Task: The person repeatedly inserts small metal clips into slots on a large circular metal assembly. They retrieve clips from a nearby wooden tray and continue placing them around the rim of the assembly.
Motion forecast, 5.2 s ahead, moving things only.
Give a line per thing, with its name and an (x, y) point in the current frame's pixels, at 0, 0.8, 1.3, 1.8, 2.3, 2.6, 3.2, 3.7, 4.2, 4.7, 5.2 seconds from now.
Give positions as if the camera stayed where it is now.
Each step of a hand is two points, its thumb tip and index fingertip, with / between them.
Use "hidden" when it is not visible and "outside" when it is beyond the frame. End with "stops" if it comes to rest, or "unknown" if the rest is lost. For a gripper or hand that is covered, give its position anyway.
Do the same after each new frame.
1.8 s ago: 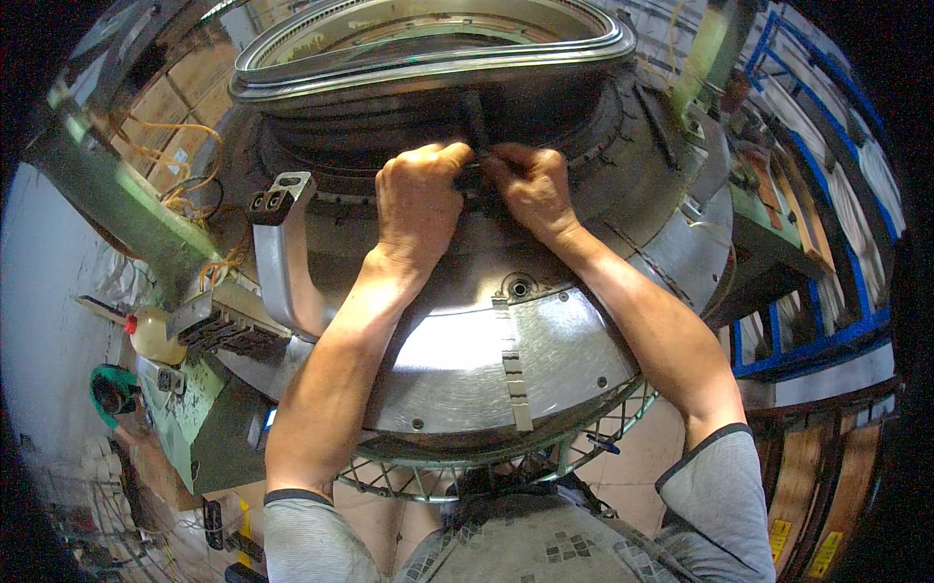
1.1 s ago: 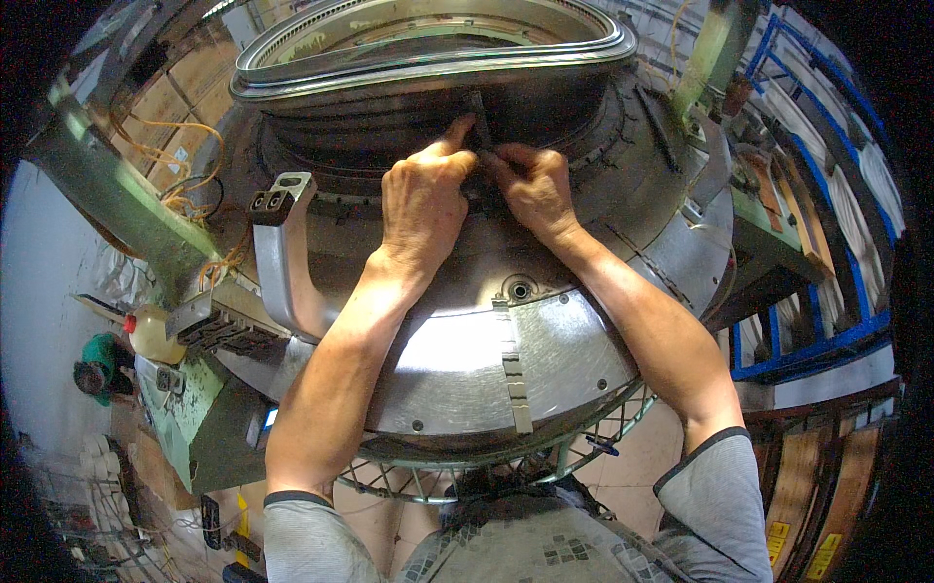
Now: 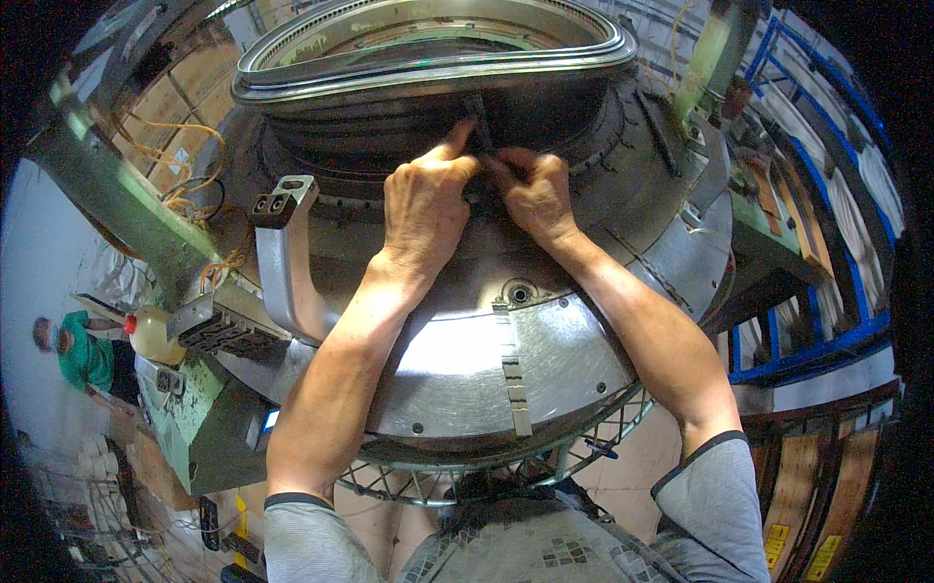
bunch of thin metal needles: (480, 124) (480, 124) (481, 124) (482, 123) (483, 123) (483, 124) (477, 129) (485, 181) (470, 156) (454, 131) (436, 122)
left hand: (447, 185)/(466, 171) (449, 185)/(463, 174) (452, 186)/(464, 176) (452, 183)/(461, 180) (451, 182)/(459, 180) (451, 181)/(459, 181) (427, 176)/(431, 180) (440, 188)/(447, 189) (428, 160)/(435, 162) (434, 151)/(432, 134) (424, 144)/(424, 122)
right hand: (485, 162)/(488, 159) (486, 162)/(489, 160) (490, 164)/(489, 159) (487, 159)/(492, 156) (486, 159)/(492, 157) (487, 159)/(493, 158) (472, 162)/(480, 163) (509, 217)/(512, 221) (476, 142)/(496, 140) (479, 119)/(497, 134) (483, 121)/(468, 113)

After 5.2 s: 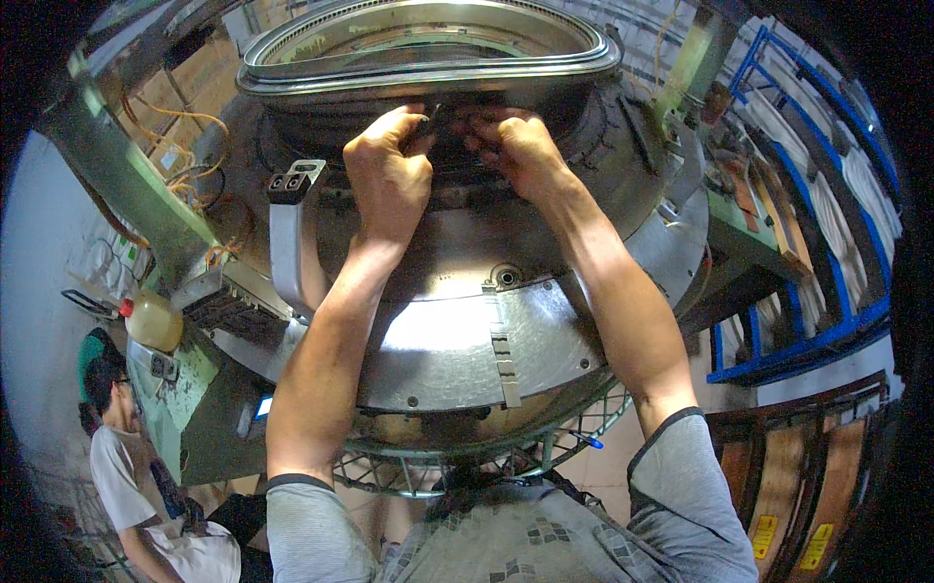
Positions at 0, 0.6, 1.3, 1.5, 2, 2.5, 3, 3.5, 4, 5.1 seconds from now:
bunch of thin metal needles: (433, 118) (449, 135) (494, 120) (485, 120) stops
left hand: (422, 138)/(423, 118) (463, 153)/(460, 141) (450, 179)/(482, 145) (445, 197)/(459, 158) (457, 192)/(466, 166) (462, 194)/(474, 166) (463, 195)/(476, 165) (461, 197)/(473, 171) (465, 197)/(477, 171) (459, 200)/(482, 164)
right hand: (474, 120)/(460, 112) (460, 175)/(456, 164) (495, 154)/(494, 154) (487, 156)/(490, 153) (487, 155)/(490, 151) (487, 155)/(491, 150) (490, 154)/(492, 156) (489, 154)/(491, 149) stops

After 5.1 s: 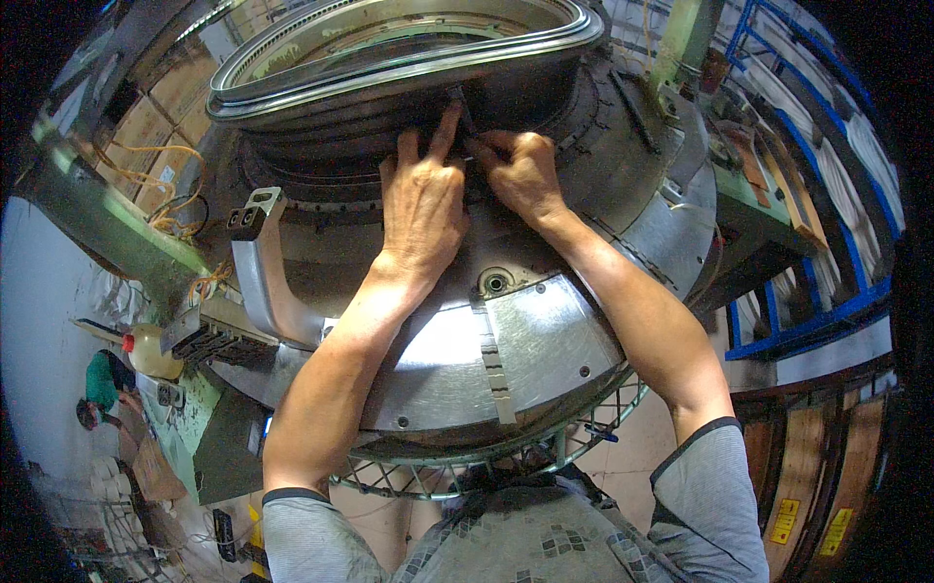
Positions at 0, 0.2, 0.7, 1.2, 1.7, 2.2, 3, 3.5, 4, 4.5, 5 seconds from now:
bunch of thin metal needles: (463, 114) (463, 113) (464, 114) (466, 116) (460, 127) (465, 171) (467, 147) (463, 136) hidden hidden hidden
left hand: (442, 202)/(463, 161) (446, 198)/(458, 170) (441, 195)/(469, 153) (446, 197)/(462, 158) (428, 184)/(451, 104) (435, 194)/(440, 182) (433, 170)/(431, 163) (431, 168)/(432, 167) (429, 167)/(444, 126) (433, 162)/(436, 145) (420, 169)/(416, 166)
right hand: (471, 146)/(474, 140) (470, 146)/(474, 139) (470, 146)/(475, 140) (477, 150)/(474, 142) (460, 152)/(468, 147) (498, 207)/(494, 205) (475, 166)/(481, 164) (470, 168)/(474, 162) (462, 136)/(471, 139) (462, 113)/(467, 119) (466, 117)/(465, 113)

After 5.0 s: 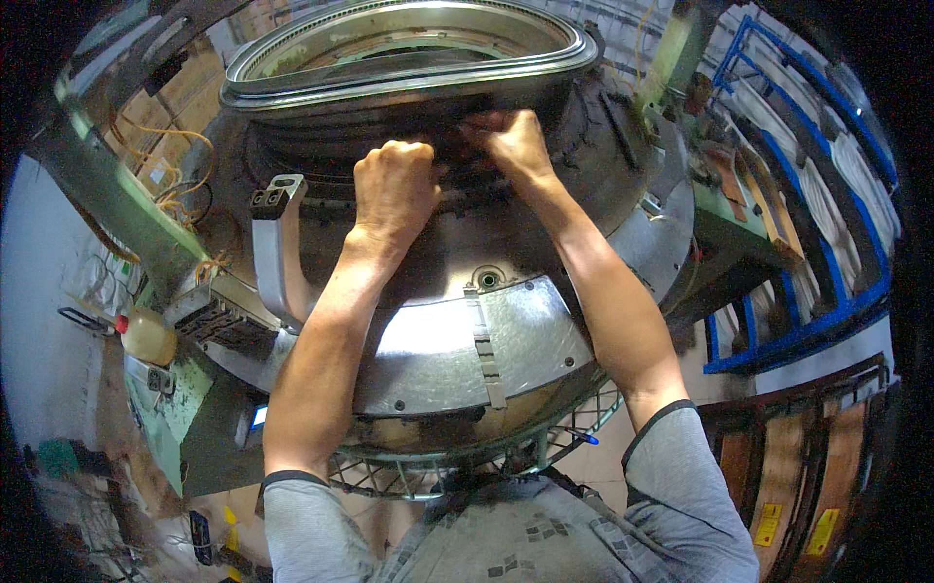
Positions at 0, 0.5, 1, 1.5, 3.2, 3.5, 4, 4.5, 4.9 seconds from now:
bunch of thin metal needles: (624, 265) (620, 262) (617, 259) (607, 265) (442, 136) (452, 136) stops
left hand: (423, 173)/(419, 170) (436, 185)/(467, 162) (449, 195)/(463, 161) (489, 208)/(489, 194) (438, 152)/(439, 146) (431, 193)/(427, 183) (440, 195)/(440, 177) stops
right hand: (466, 128)/(465, 125) (482, 142)/(505, 145) (637, 273)/(645, 268) (629, 283)/(634, 283) (457, 188)/(453, 196) (465, 179)/(462, 186) stops

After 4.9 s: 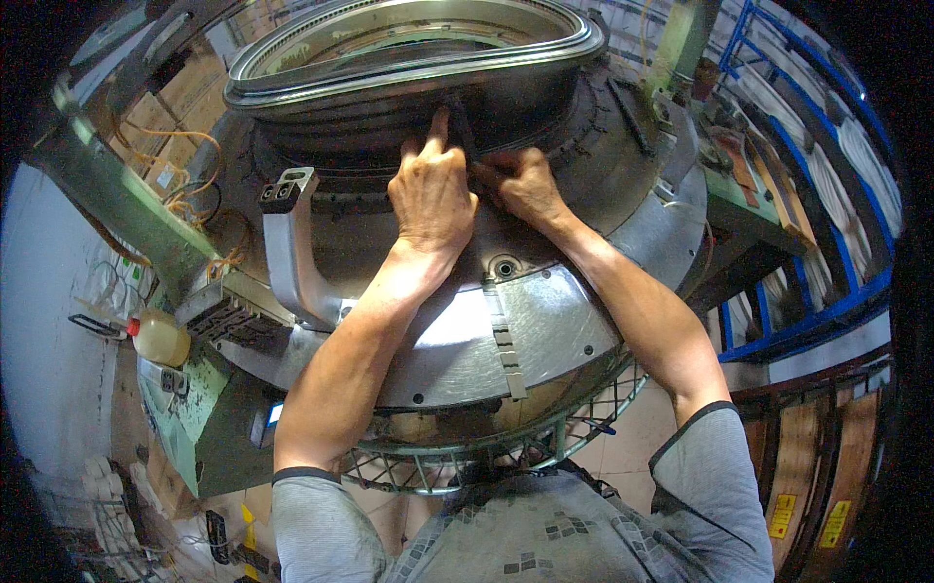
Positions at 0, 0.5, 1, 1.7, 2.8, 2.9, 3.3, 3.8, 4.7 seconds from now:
bunch of thin metal needles: (463, 125) (463, 125) (464, 125) (464, 125) (466, 126) (465, 126) (462, 156) (458, 124) hidden
left hand: (454, 188)/(452, 169) (453, 190)/(454, 172) (456, 191)/(454, 175) (457, 194)/(459, 175) (450, 193)/(454, 171) (450, 195)/(454, 171) (432, 182)/(429, 184) (425, 163)/(422, 162) (415, 181)/(440, 93)
right hand: (474, 166)/(474, 171) (475, 167)/(476, 172) (480, 169)/(475, 167) (477, 168)/(477, 165) (475, 167)/(477, 162) (477, 168)/(478, 162) (471, 196)/(485, 196) (451, 141)/(463, 147) (447, 121)/(445, 128)

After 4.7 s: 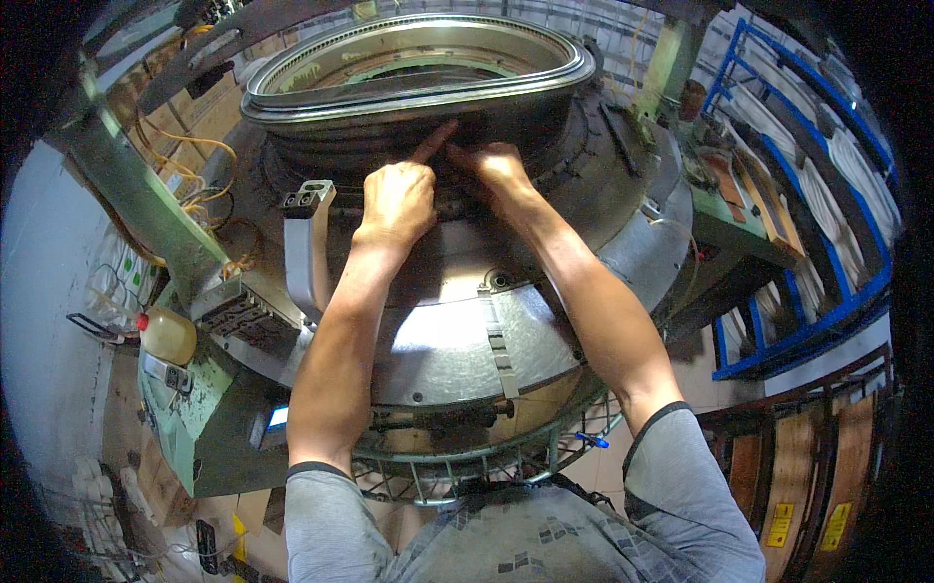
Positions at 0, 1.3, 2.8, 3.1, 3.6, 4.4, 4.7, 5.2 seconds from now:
small bunch of thin metal needles: hidden (592, 246) (480, 149) stops
left hand: (418, 199)/(444, 118) (446, 216)/(443, 196) (464, 202)/(470, 179) (467, 203)/(476, 177) (471, 204)/(476, 177) (470, 205)/(479, 179) (469, 206)/(478, 180) (473, 206)/(477, 187)
right hand: (449, 144)/(447, 151) (598, 260)/(607, 245) (489, 190)/(489, 189) stops

